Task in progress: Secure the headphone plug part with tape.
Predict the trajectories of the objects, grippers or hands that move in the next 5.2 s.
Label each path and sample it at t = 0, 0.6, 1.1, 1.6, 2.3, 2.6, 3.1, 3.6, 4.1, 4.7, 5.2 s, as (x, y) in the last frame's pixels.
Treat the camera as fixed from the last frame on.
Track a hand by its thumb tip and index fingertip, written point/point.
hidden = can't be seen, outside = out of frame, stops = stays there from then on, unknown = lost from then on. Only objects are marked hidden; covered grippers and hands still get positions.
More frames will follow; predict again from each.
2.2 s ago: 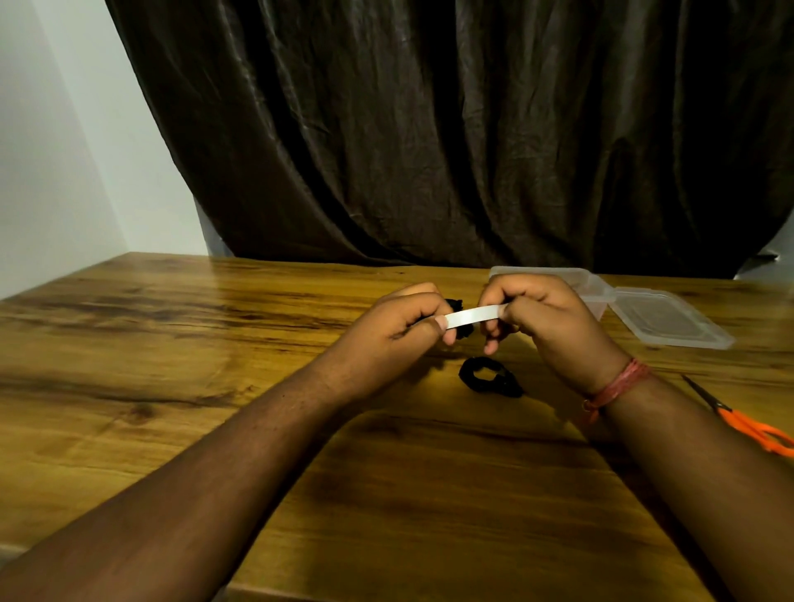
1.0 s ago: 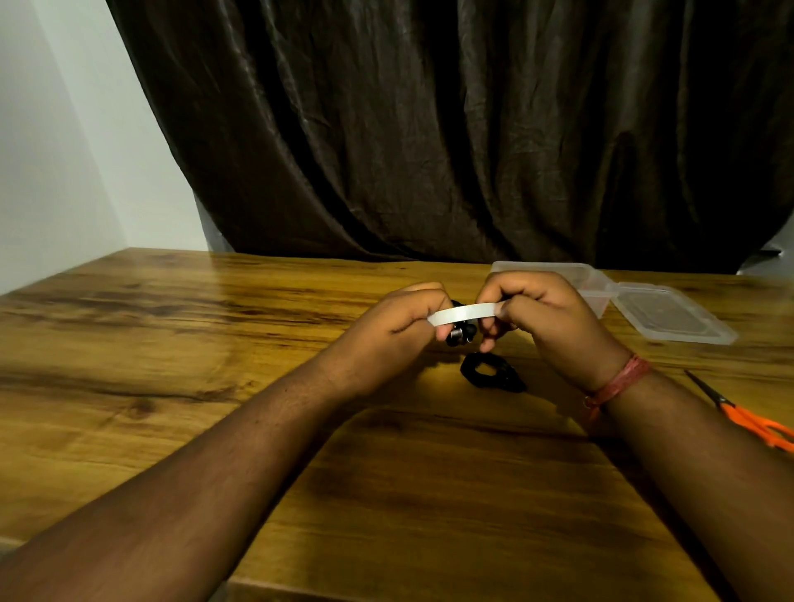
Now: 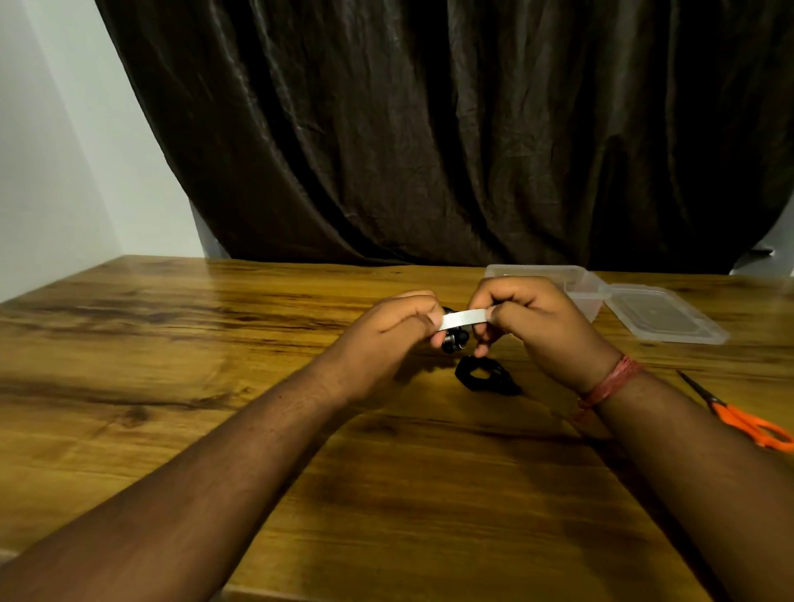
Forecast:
black and silver coiled earphones: (454, 335) (399, 264) (408, 284) (413, 290) (407, 289) (410, 290) (398, 288) (420, 297) (422, 297) (426, 300) (425, 308)
roll of clear tape: (465, 319) (456, 307) (461, 302) (458, 301) (464, 303) (461, 304) (476, 299) (469, 316) (462, 326) (473, 326) (478, 350)
orange-handled scissors: (734, 416) (734, 416) (734, 416) (734, 416) (734, 416) (734, 416) (734, 416) (734, 416) (734, 416) (734, 416) (713, 402)
left hand: (433, 321)/(438, 342) (417, 287)/(419, 284) (430, 299)/(427, 297) (426, 304)/(428, 307) (428, 294)/(426, 309) (427, 301)/(425, 310) (412, 294)/(417, 304) (406, 292)/(415, 299) (405, 291)/(409, 300) (405, 289)/(412, 298) (410, 296)/(415, 306)
right hand: (486, 312)/(472, 328) (485, 307)/(471, 315) (484, 304)/(472, 310) (477, 308)/(469, 315) (489, 306)/(477, 312) (491, 305)/(477, 313) (494, 266)/(502, 313) (490, 284)/(492, 322) (491, 296)/(478, 327) (507, 293)/(494, 306) (717, 419)/(730, 424)

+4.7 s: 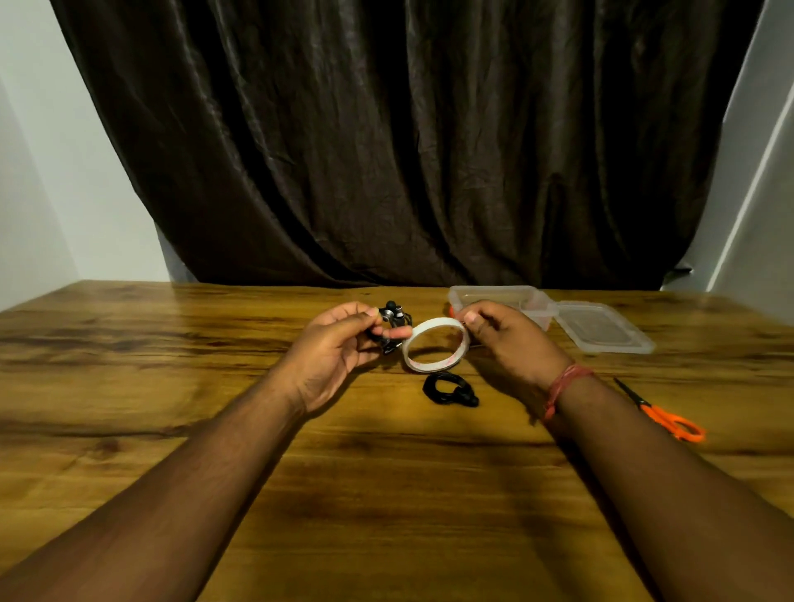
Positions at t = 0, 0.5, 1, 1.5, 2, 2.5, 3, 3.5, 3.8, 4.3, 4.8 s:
black and silver coiled earphones: (392, 323) (392, 330) (393, 337) (396, 338) (391, 334) (375, 326) (375, 329) (386, 335) (386, 335) (376, 336) (371, 331)
roll of clear tape: (435, 345) (434, 371) (432, 378) (432, 379) (409, 357) (400, 329) (421, 337) (434, 345) (440, 345) (407, 346) (419, 349)
orange-handled scissors: (660, 415) (635, 404) (638, 433) (581, 425) (431, 341) (421, 316) (442, 312) (452, 305) (453, 297) (421, 313) (397, 365)
left hand: (373, 313)/(379, 322) (377, 320)/(383, 328) (381, 322)/(386, 334) (381, 324)/(389, 336) (379, 321)/(383, 335) (363, 313)/(368, 321) (360, 316)/(368, 322) (376, 321)/(381, 330) (379, 322)/(383, 329) (368, 321)/(378, 319) (363, 317)/(371, 320)
right hand: (464, 315)/(453, 327) (638, 417)/(648, 421) (641, 428)/(671, 442) (589, 430)/(590, 428) (432, 361)/(440, 359) (427, 328)/(429, 327) (438, 324)/(434, 331) (448, 317)/(449, 339) (452, 305)/(455, 332) (417, 327)/(405, 354) (405, 360)/(371, 426)

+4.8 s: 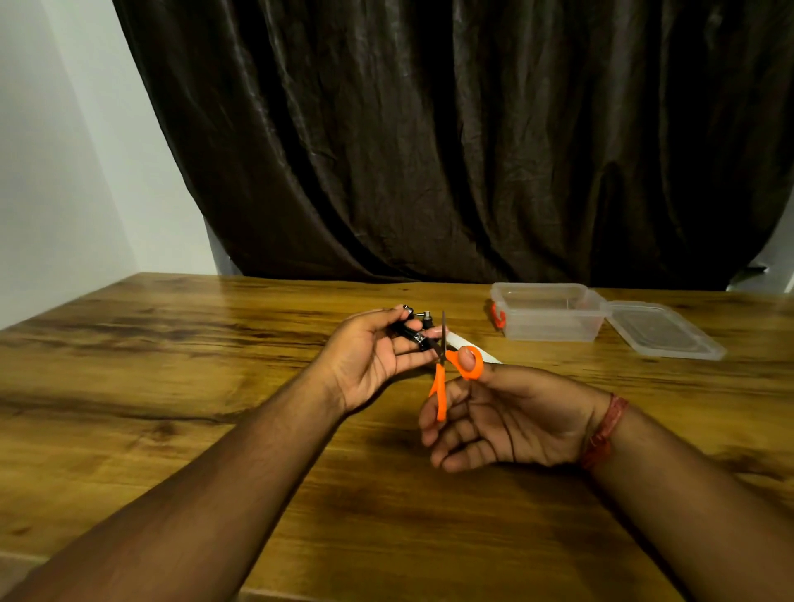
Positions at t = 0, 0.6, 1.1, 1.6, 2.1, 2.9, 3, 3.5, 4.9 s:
roll of clear tape: (473, 348) (470, 340) (463, 337) (598, 393) stops
orange-handled scissors: (448, 364) (445, 353) (449, 349) (449, 356) (534, 311) (703, 427) (707, 425) (672, 412) (672, 412)
left hand: (407, 312)/(416, 315) (405, 304)/(412, 304) (403, 300)/(411, 303) (402, 304)/(408, 308) (392, 303)/(399, 308) (401, 310)/(408, 318) (402, 311)/(409, 318) (403, 310)/(410, 318) (411, 318)/(419, 329)
right hand: (457, 358)/(418, 425) (451, 356)/(416, 406) (448, 357)/(417, 390) (448, 365)/(430, 402) (557, 301)/(557, 333) (684, 426)/(719, 445) (686, 432)/(711, 445) (661, 439)/(660, 414) (473, 326)/(471, 315)

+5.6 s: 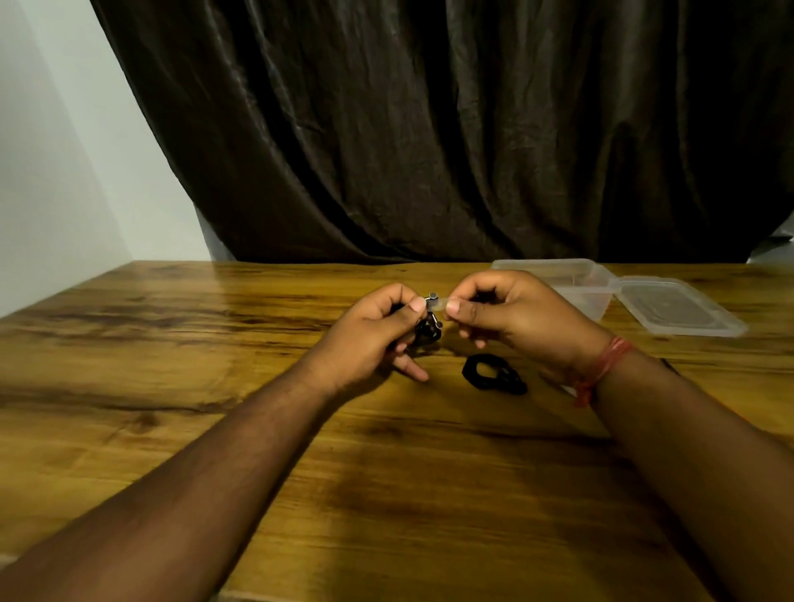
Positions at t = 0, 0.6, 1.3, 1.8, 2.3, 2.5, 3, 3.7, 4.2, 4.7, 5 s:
left hand: (424, 306)/(427, 319) (429, 320)/(436, 292) (422, 309)/(426, 309) (422, 310)/(421, 306) (415, 298)/(423, 300) (410, 297)/(414, 297) (408, 305)/(414, 292) (423, 294)/(427, 283) (424, 294)/(430, 302) (437, 321)/(435, 309) (442, 321)/(438, 310)
right hand: (445, 307)/(447, 313) (469, 287)/(470, 288) (445, 305)/(447, 305) (435, 316)/(437, 315) (430, 324)/(433, 320) (425, 325)/(429, 324) (421, 329)/(419, 321) (440, 317)/(430, 290) (451, 317)/(428, 297) (448, 319)/(433, 303) (450, 318)/(442, 302)

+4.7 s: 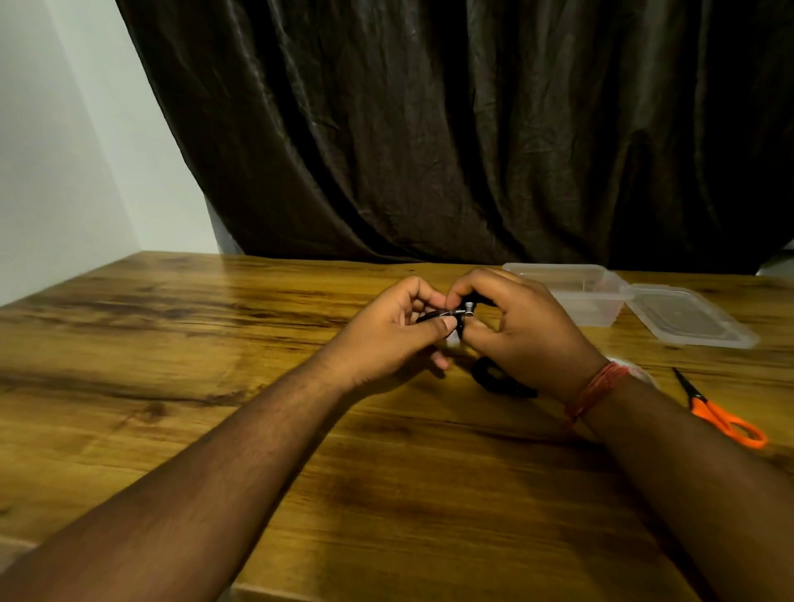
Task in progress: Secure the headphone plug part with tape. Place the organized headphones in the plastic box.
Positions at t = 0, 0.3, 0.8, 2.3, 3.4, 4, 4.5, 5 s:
black and silver coiled earphones: (452, 319) (447, 315) (454, 316) (468, 334) (419, 330) (440, 359) (425, 366) (432, 366)
left hand: (450, 322)/(449, 310) (455, 323)/(452, 311) (447, 318)/(448, 304) (462, 317)/(464, 310) (415, 303)/(423, 296) (443, 321)/(441, 321) (428, 335)/(427, 346) (417, 303)/(414, 307)
right hand: (462, 320)/(448, 304) (464, 319)/(457, 303) (460, 321)/(457, 301) (470, 296)/(474, 276) (436, 319)/(422, 311) (447, 330)/(454, 328) (503, 304)/(500, 308) (499, 302)/(503, 300)

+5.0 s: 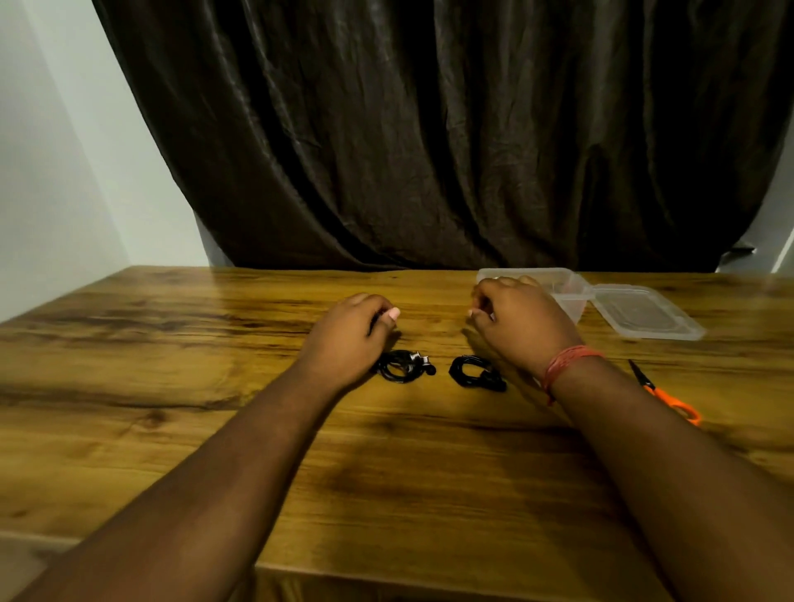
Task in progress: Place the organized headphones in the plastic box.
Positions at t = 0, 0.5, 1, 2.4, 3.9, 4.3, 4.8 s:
black and silver coiled earphones: (404, 365) (404, 365) (404, 365) (398, 364) (500, 312) (502, 286) (502, 286)
left hand: (396, 308)/(395, 312) (431, 361)/(405, 286) (475, 426)/(427, 312) (370, 371)/(376, 381) (455, 285)/(449, 293) (444, 307)/(441, 319) (444, 318)/(463, 334)
right hand: (471, 305)/(476, 303) (515, 350)/(537, 292) (572, 411)/(612, 305) (414, 337)/(426, 340) (514, 292)/(521, 297) (517, 257)/(518, 265) (471, 352)/(471, 353)

